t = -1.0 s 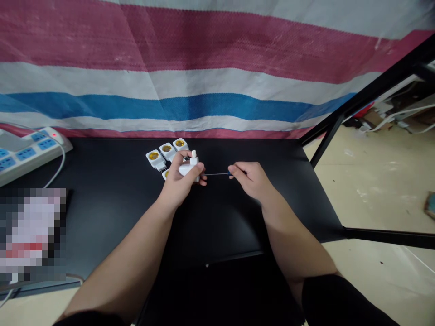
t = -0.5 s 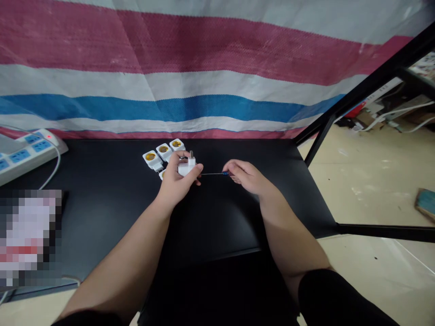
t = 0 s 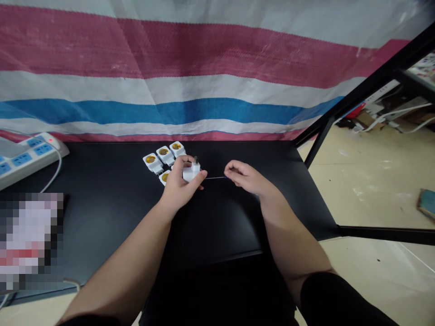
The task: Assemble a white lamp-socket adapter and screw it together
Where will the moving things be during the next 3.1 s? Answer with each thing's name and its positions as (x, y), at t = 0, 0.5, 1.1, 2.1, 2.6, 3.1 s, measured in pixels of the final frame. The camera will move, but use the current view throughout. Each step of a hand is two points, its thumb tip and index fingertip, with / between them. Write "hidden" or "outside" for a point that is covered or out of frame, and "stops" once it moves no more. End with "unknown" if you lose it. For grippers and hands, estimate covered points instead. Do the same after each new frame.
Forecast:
white lamp-socket adapter: (192, 172) (189, 172) (187, 173) (188, 172) (206, 180) (202, 171)
left hand: (206, 172)/(195, 163) (205, 172)/(193, 163) (202, 172)/(190, 162) (205, 178)/(192, 163) (213, 187)/(203, 164) (206, 176)/(197, 166)
right hand: (223, 170)/(227, 177) (223, 168)/(227, 184) (219, 176)/(224, 178) (222, 177)/(229, 179) (228, 173)/(229, 168) (205, 187)/(205, 164)

